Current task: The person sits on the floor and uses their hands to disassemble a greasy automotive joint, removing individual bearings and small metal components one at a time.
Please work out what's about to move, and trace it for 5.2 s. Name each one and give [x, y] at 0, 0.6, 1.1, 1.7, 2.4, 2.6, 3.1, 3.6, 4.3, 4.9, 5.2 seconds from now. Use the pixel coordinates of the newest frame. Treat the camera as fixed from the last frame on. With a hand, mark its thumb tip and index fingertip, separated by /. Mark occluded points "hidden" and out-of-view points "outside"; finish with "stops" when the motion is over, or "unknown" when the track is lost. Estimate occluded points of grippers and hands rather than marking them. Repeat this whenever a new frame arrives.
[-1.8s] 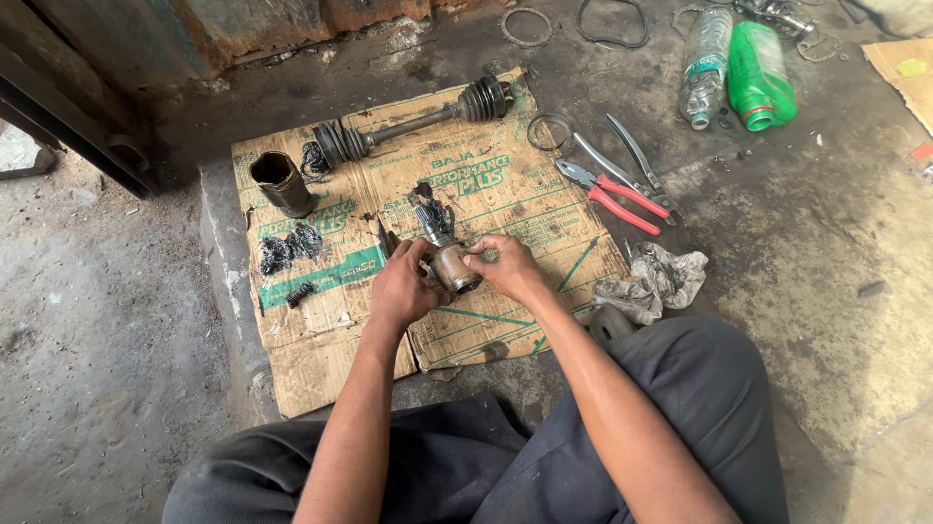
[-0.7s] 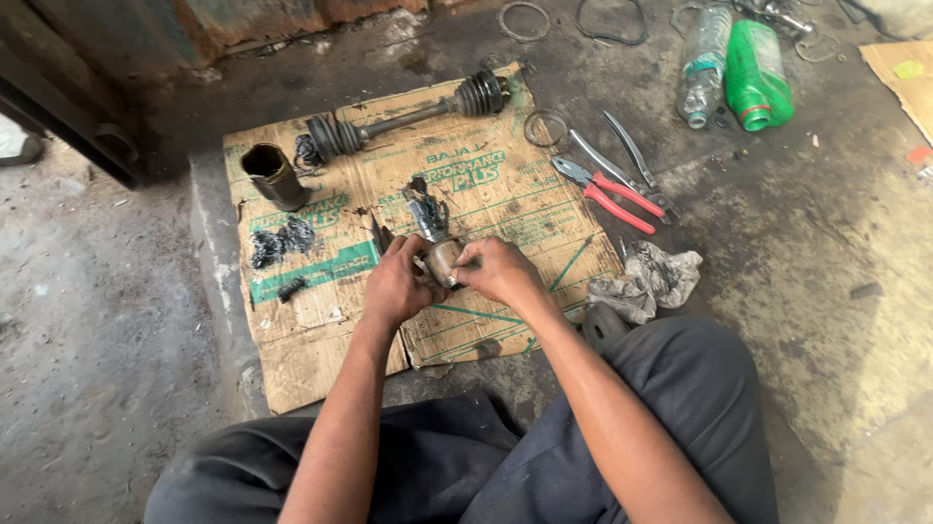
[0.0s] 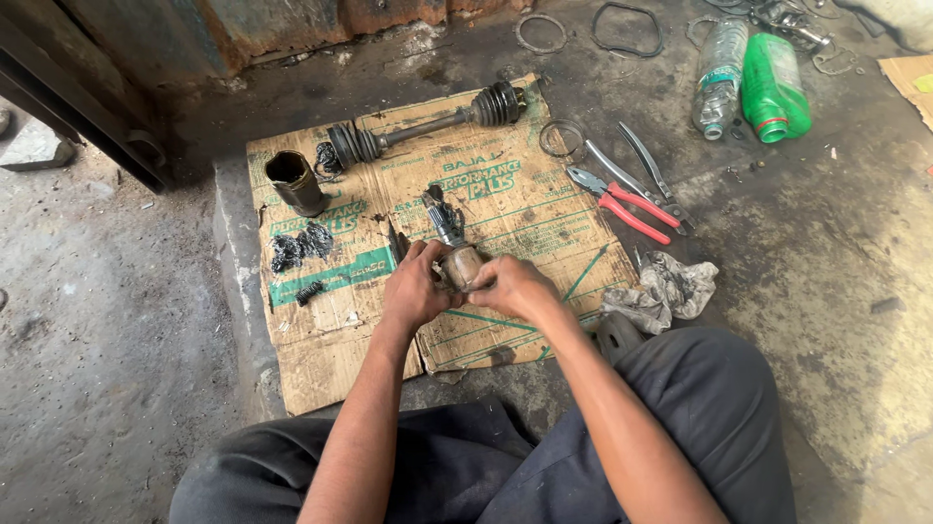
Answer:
metal CV joint housing with splined shaft: [458, 256] [456, 257] [461, 250] [467, 249] [472, 252] stops
small gray piece of emery paper: [483, 287] [486, 268] [498, 291] [512, 271] [506, 268] [509, 272] [507, 268] [507, 268] [501, 258] [501, 253] [502, 266]
left hand: [460, 306]/[445, 249] [465, 303]/[450, 248] [472, 287]/[447, 228] [483, 296]/[465, 234] [491, 285]/[477, 234] stops
right hand: [466, 307]/[473, 297] [477, 279]/[482, 269] [486, 311]/[488, 299] [507, 285]/[509, 263] [500, 276]/[508, 259] [501, 276]/[514, 261] [506, 280]/[512, 264] [504, 278]/[514, 256] [499, 268]/[504, 250] [498, 265]/[505, 248] [500, 275]/[506, 265]

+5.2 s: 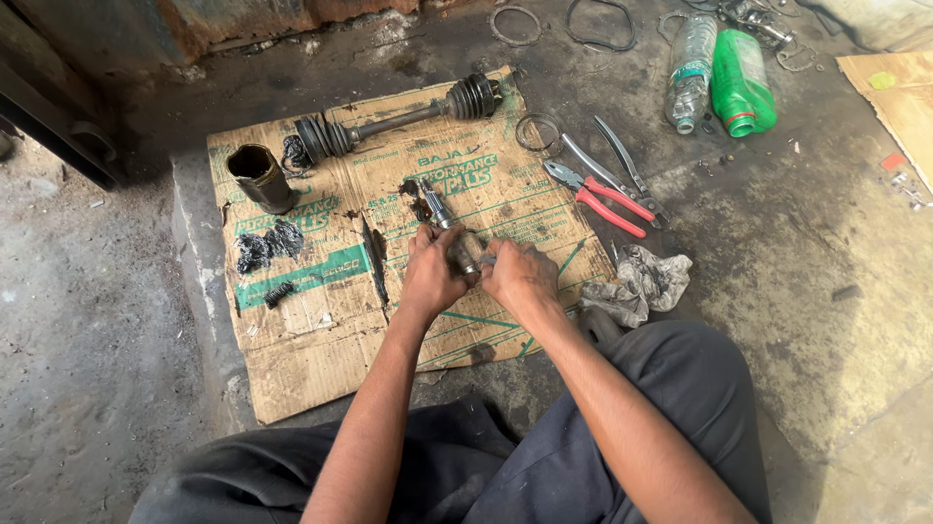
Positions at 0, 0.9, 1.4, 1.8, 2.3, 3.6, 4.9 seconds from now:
right hand: [485, 269]/[491, 259] [477, 261]/[483, 256] [470, 273]/[485, 257] [463, 263]/[472, 255] [459, 264]/[469, 265] [466, 269]/[480, 269] [459, 259]/[471, 258]

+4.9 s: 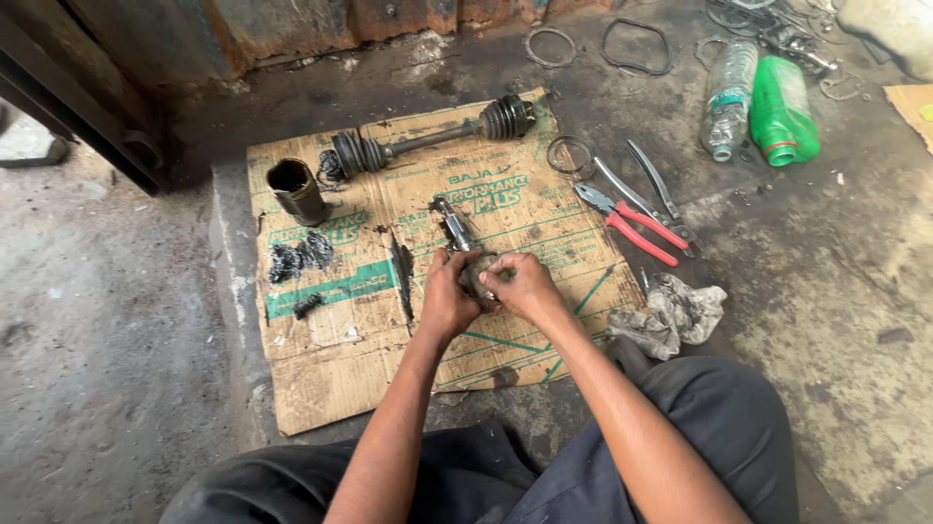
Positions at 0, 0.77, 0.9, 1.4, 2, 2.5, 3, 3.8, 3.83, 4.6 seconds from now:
right hand: [479, 278]/[491, 277] [487, 280]/[499, 280] [483, 276]/[495, 274] [481, 277]/[490, 274] [497, 284]/[507, 280] [508, 288]/[506, 288] [504, 285]/[507, 278] [508, 263]/[497, 286] [510, 263]/[497, 281] [500, 269]/[507, 263]

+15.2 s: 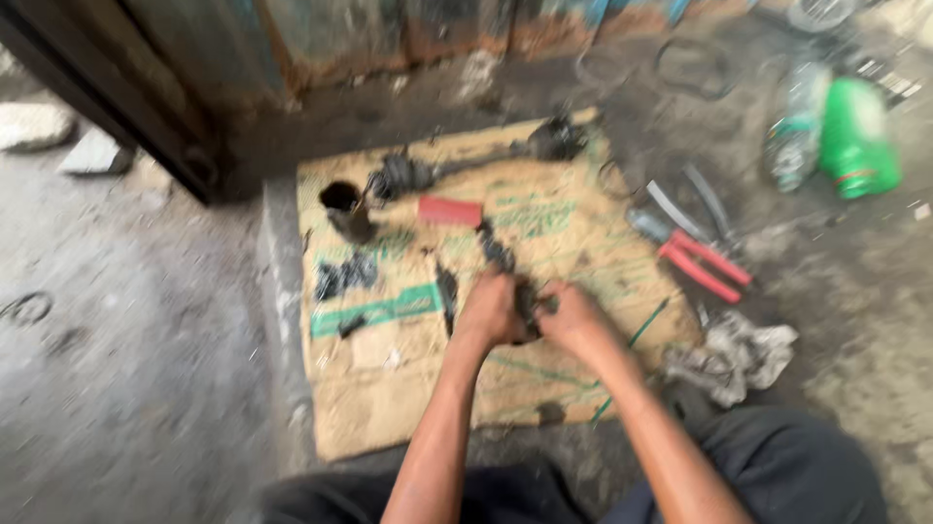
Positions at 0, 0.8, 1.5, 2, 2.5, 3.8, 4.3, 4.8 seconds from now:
metal CV joint housing with splined shaft: [515, 290] [521, 289] [518, 293] [521, 297] [531, 316] [523, 300] [521, 301] [513, 300]
small gray piece of emery paper: [548, 303] [562, 314] [549, 333] [563, 337] [566, 350] [555, 332] stops
left hand: [534, 334]/[525, 286] [533, 345]/[531, 285] [546, 349]/[543, 298] [526, 348]/[519, 289] [519, 362]/[522, 299] [522, 345]/[514, 290] stops
right hand: [534, 309]/[540, 296] [542, 326]/[546, 311] [549, 349]/[555, 323] [551, 343]/[557, 331] [542, 346]/[549, 336] [551, 339]/[559, 327] [549, 338]/[558, 326] [540, 344]/[548, 332]

